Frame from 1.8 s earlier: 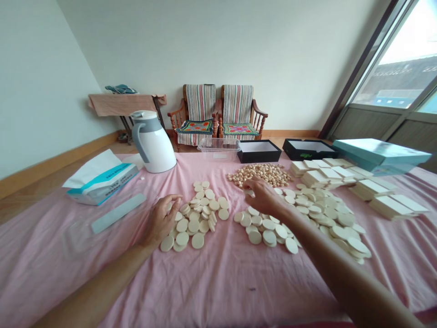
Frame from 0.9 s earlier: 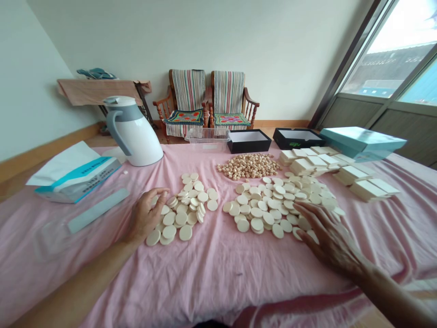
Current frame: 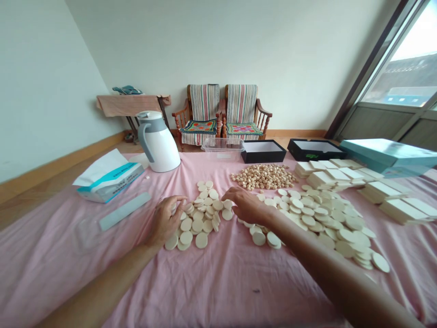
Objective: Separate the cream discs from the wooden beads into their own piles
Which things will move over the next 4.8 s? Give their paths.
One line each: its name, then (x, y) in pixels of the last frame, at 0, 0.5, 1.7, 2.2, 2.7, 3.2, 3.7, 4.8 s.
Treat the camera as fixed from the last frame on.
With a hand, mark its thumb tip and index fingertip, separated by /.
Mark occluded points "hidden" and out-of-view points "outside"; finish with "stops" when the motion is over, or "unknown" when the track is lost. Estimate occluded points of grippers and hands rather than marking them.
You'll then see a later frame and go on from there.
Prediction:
cream disc: (229, 204) (258, 195) hidden hidden hidden hidden hidden hidden
cream disc: hidden hidden (217, 206) (217, 206) (248, 198) hidden hidden hidden
cream disc: hidden hidden hidden hidden (215, 205) (216, 207) (250, 199) hidden
cream disc: hidden (225, 210) (225, 210) (225, 210) (225, 210) (225, 210) (225, 210) (256, 198)
left hand: (185, 201)/(187, 200) (185, 201)/(186, 199) (187, 201)/(188, 200) (187, 201)/(189, 200) (186, 202)/(188, 201) (180, 198)/(183, 196) stops
right hand: (236, 206)/(222, 202) (260, 196)/(255, 195) (271, 195)/(266, 194) (223, 212)/(217, 202) (252, 202)/(246, 200) (221, 211)/(213, 208) (253, 201)/(247, 198) (254, 200)/(247, 198)

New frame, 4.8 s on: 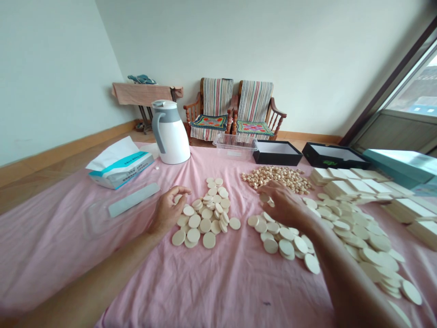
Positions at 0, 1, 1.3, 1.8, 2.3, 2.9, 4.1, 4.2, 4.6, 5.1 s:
cream disc: (234, 223) (257, 211) hidden hidden hidden hidden hidden hidden hidden hidden
small wooden bead: hidden hidden hidden (270, 192) (266, 167) hidden hidden hidden hidden hidden
cream disc: hidden hidden hidden hidden hidden hidden (229, 207) (229, 207) (245, 204) hidden
right hand: (268, 204)/(260, 201) (261, 218)/(254, 214) (284, 191)/(277, 192) (279, 194)/(272, 195) (269, 170)/(265, 167) (232, 200)/(220, 197) (238, 208)/(232, 199) (233, 211)/(228, 201) (249, 207)/(242, 204) (251, 207)/(243, 199)

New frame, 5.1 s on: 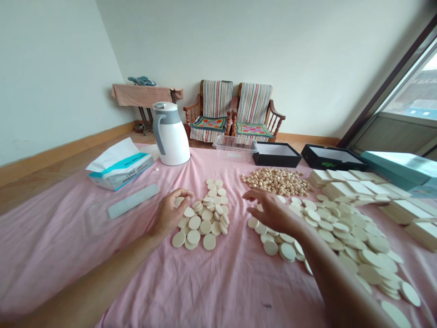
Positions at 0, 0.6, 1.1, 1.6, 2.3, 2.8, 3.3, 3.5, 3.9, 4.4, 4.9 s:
cream disc: hidden hidden hidden hidden (223, 229) (223, 229) (223, 229) (223, 229) (223, 229) (246, 210) hidden
right hand: (252, 208)/(244, 200) (231, 223)/(224, 219) (260, 197)/(258, 203) (228, 223)/(222, 217) (262, 199)/(259, 205) (227, 218)/(211, 207) (249, 208)/(241, 205) (260, 203)/(256, 198) (222, 236)/(222, 227) (246, 212)/(240, 208) (223, 221)/(222, 210)

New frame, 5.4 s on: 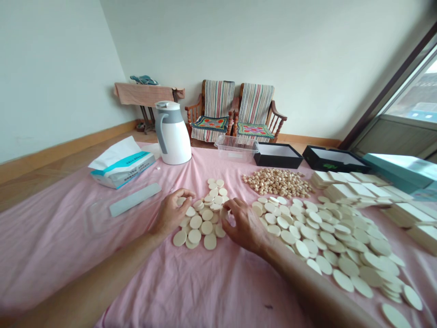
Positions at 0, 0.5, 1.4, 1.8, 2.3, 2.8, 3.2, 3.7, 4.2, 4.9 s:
cream disc: (220, 231) (220, 231) (259, 205) hidden hidden hidden hidden hidden hidden hidden
cream disc: (210, 241) (210, 241) (210, 241) (210, 241) (210, 241) (210, 241) (210, 241) (209, 246) (212, 251) (269, 208)
right hand: (226, 216)/(225, 214) (243, 211)/(236, 203) (260, 202)/(258, 200) (214, 239)/(193, 228) (217, 237)/(209, 235) (229, 220)/(221, 222) (260, 202)/(257, 204) (213, 253)/(209, 251) (219, 260)/(210, 253) (267, 207)/(261, 203)

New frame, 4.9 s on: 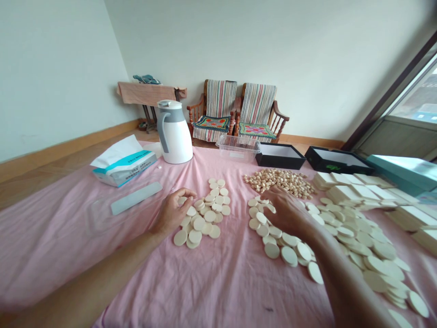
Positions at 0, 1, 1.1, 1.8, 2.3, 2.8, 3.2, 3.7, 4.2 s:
cream disc: hidden hidden hidden (224, 210) (225, 211) (249, 212) hidden hidden hidden
cream disc: hidden hidden hidden (209, 218) (209, 218) (209, 218) (209, 218) (241, 215) hidden
right hand: (268, 208)/(262, 204) (224, 216)/(219, 212) (218, 215)/(215, 211) (244, 205)/(238, 206) (227, 215)/(224, 212) (250, 212)/(245, 209) (215, 223)/(203, 221) (243, 218)/(240, 218) (213, 238)/(215, 227)

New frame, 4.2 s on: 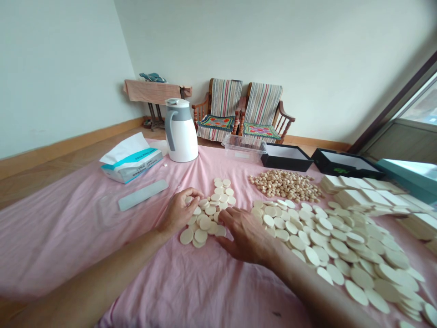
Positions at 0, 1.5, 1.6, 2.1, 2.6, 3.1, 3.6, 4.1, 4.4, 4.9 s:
cream disc: (220, 231) (242, 223) (247, 227) hidden hidden hidden hidden hidden hidden hidden
cream disc: hidden (218, 217) (218, 217) (221, 221) (239, 233) stops
right hand: (219, 238)/(222, 226) (247, 227)/(242, 221) (251, 230)/(245, 223) (221, 225)/(219, 219) (235, 219)/(230, 217) (231, 215)/(226, 220) (232, 208)/(221, 204) (218, 220)/(215, 223) (222, 216)/(218, 220) (241, 206)/(237, 211)

